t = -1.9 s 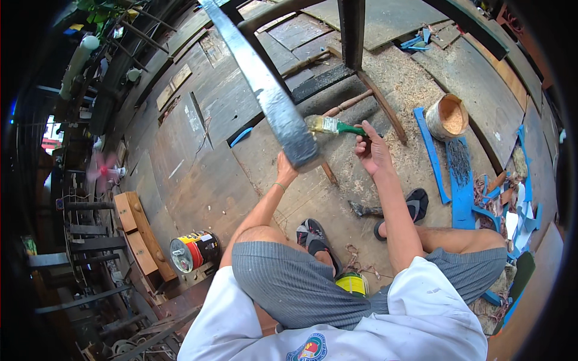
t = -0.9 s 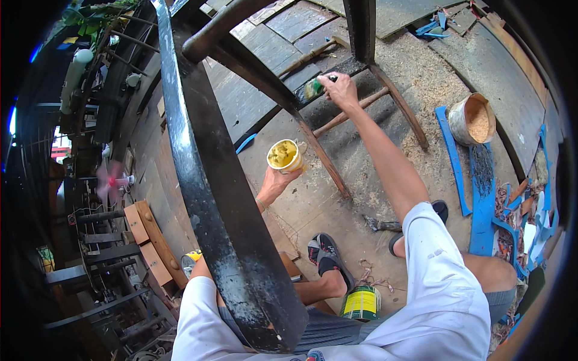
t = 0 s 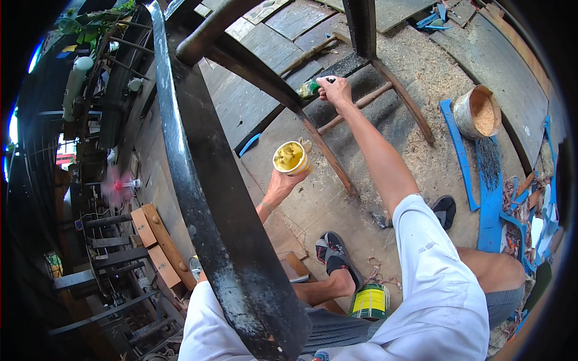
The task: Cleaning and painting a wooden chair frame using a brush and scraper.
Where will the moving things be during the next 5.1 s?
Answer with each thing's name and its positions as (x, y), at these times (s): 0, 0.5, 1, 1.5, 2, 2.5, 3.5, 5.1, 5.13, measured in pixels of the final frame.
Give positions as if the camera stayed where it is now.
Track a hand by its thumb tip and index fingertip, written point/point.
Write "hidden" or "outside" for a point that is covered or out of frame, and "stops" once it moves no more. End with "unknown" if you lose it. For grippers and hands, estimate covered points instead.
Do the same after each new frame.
small cup of yellow paste: (290, 159) (297, 157) (292, 158) (315, 135) (330, 128) (317, 117) (311, 132) (303, 141) (299, 143)
green-handled paintbrush: (312, 87) (332, 83) (355, 57) (357, 80) (340, 130) (365, 106) (358, 65) (324, 79) (322, 76)
left hand: (310, 172)/(301, 157) (317, 172)/(308, 155) (313, 171)/(305, 157) (326, 151)/(312, 133) (340, 144)/(331, 125) (330, 132)/(313, 112) (324, 147)/(309, 129) (320, 155)/(306, 139) (318, 155)/(304, 139)
right hand: (319, 78)/(321, 83) (330, 99)/(330, 97) (357, 60)/(361, 59) (358, 78)/(358, 78) (337, 134)/(337, 123) (394, 92)/(386, 98) (345, 78)/(352, 75) (331, 91)/(337, 82) (330, 90)/(336, 81)

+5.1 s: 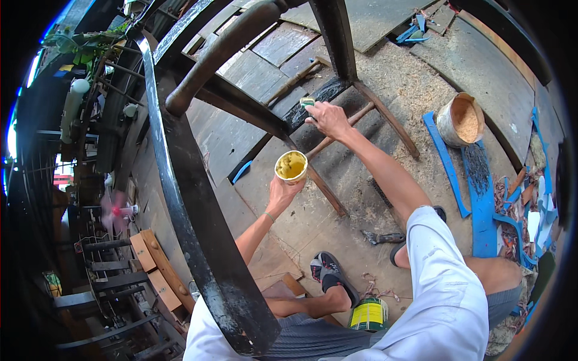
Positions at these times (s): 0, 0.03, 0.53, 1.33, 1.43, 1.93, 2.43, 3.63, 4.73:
small cup of yellow paste: (291, 167) (288, 168) (288, 176) (248, 227) (244, 247) (244, 295) (249, 255) (245, 267) (245, 267)
green-handled paintbrush: (309, 104) (307, 101) (309, 118) (348, 177) (315, 190) (288, 235) (249, 270) (238, 282) (238, 282)
left hand: (308, 179)/(294, 164) (306, 179)/(293, 165) (304, 186)/(292, 172) (270, 230)/(261, 221) (266, 245)/(258, 239) (261, 285)/(256, 283) (262, 245)/(253, 254) (267, 286)/(270, 284) (187, 282)/(180, 239)
right hand: (315, 116)/(320, 107) (314, 115)/(319, 106) (314, 118)/(317, 112) (335, 162)/(337, 160) (332, 169)/(333, 167) (315, 200)/(315, 195) (280, 261)/(277, 252) (337, 207)/(336, 197) (394, 202)/(399, 193)

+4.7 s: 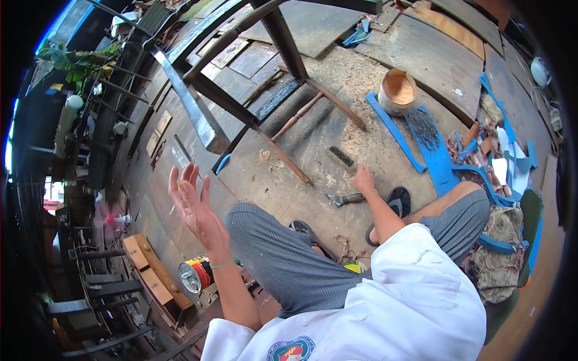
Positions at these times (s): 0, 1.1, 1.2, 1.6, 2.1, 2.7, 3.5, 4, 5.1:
dark wooden chair frame: (248, 77) (271, 57) (268, 59) (247, 81) (256, 95) (279, 88) (294, 87) (301, 76) (299, 81)
wooden-handled wire brush: (348, 163) (405, 98) (406, 99) (413, 105) (417, 42) outside (164, 14) (165, 19) (157, 36)
left hand: (182, 182)/(180, 167) (199, 122)/(209, 113) (205, 124)/(209, 120) (220, 170)/(210, 162) (237, 183)/(232, 192) (269, 168)/(264, 179) (278, 164)/(278, 176) (284, 160)/(283, 171) (284, 162)/(277, 168)
right hand: (357, 176)/(362, 168) (406, 109)/(410, 103) (409, 109)/(412, 105) (426, 110)/(421, 114) (443, 48)/(435, 60) outside (196, 11)/(195, 6) (200, 13)/(195, 12) (186, 37)/(186, 33)

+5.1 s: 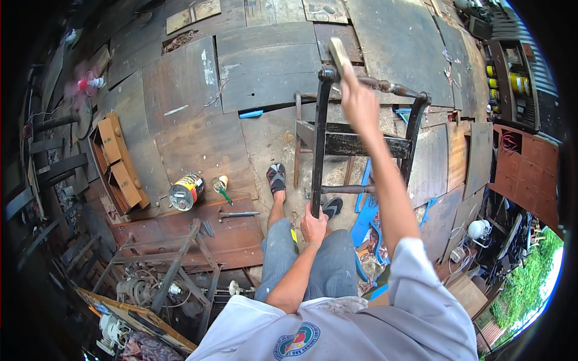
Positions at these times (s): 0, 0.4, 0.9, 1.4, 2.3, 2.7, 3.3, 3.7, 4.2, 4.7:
dark wooden chair frame: (352, 144) (359, 145) (356, 150) (348, 145) (347, 146) (351, 143) (358, 142) (361, 144) (332, 141) (351, 143)
wooden-handled wire brush: (341, 60) (342, 61) (373, 56) (374, 87) (395, 71) (403, 61) (404, 77) (419, 85) (398, 100) (423, 87)
left hand: (321, 207)/(313, 202) (319, 211)/(312, 207) (320, 210)/(313, 205) (317, 210)/(309, 203) (312, 207)/(304, 204) (314, 207)/(306, 203) (322, 204)/(314, 199) (318, 204)/(308, 198) (305, 205)/(294, 199) (310, 205)/(301, 200)
right hand: (349, 81)/(349, 66) (350, 70)/(346, 63) (380, 77)/(379, 61) (382, 104)/(383, 85) (398, 95)/(401, 78) (407, 83)/(409, 68) (402, 94)/(406, 77) (411, 95)/(416, 81) (396, 123)/(408, 107) (419, 105)/(424, 90)

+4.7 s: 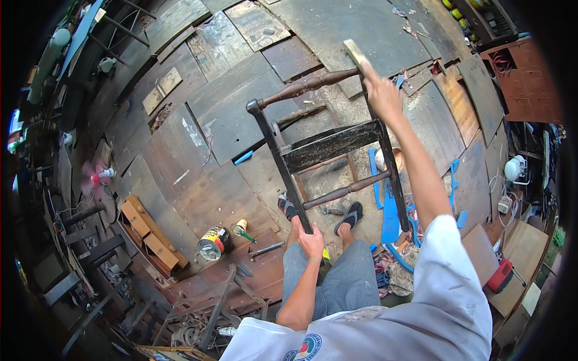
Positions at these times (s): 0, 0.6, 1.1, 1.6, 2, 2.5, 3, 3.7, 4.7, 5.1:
dark wooden chair frame: (330, 147) (326, 152) (327, 149) (321, 147) (291, 148) (290, 148) (303, 143) (325, 142) stops
wooden-handled wire brush: (359, 59) (349, 35) (346, 65) (435, 158) (380, 164) (381, 171) (409, 158) (306, 48) (295, 64) (268, 67)
left hand: (312, 223)/(303, 220) (310, 226)/(303, 226) (312, 226)/(305, 225) (302, 223)/(295, 223) (284, 232)/(280, 232) (287, 231)/(283, 230) (291, 223)/(289, 227) (310, 219)/(302, 217) (319, 220)/(310, 216) (323, 217)/(313, 212)
right hand: (365, 78)/(362, 61) (365, 60)/(359, 43) (365, 89)/(362, 62) (428, 175)/(434, 166) (376, 175)/(384, 167) (388, 177)/(389, 173) (420, 164)/(412, 156) (319, 73)/(314, 54) (310, 90)/(302, 69) (281, 80)/(273, 61)

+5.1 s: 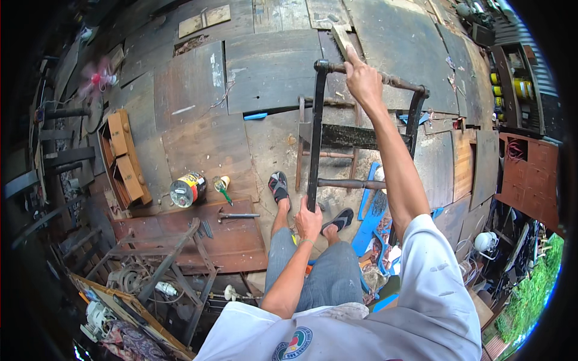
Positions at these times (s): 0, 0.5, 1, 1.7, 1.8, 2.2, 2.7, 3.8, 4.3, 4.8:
dark wooden chair frame: (352, 137) (344, 140) (341, 140) (337, 138) (345, 139) (348, 140) (344, 141) (344, 137) (337, 139) (345, 136)
wooden-handled wire brush: (344, 45) (338, 49) (322, 72) (339, 40) (348, 71) (319, 29) (317, 34) (331, 71) (321, 65) (319, 49)
left hand: (317, 205)/(309, 196) (309, 206)/(300, 198) (307, 208)/(298, 200) (294, 205)/(287, 201) (298, 203)/(289, 201) (303, 202)/(295, 199) (301, 207)/(292, 200) (293, 206)/(284, 200) (298, 207)/(289, 200) (311, 204)/(300, 194)
right hand: (349, 62)/(351, 43) (342, 75)/(347, 54) (331, 89)/(328, 68) (332, 68)/(343, 48) (344, 99)/(360, 79) (314, 61)/(326, 39) (316, 58)/(327, 39) (327, 96)/(335, 75) (332, 77)/(331, 58) (327, 55)/(326, 56)

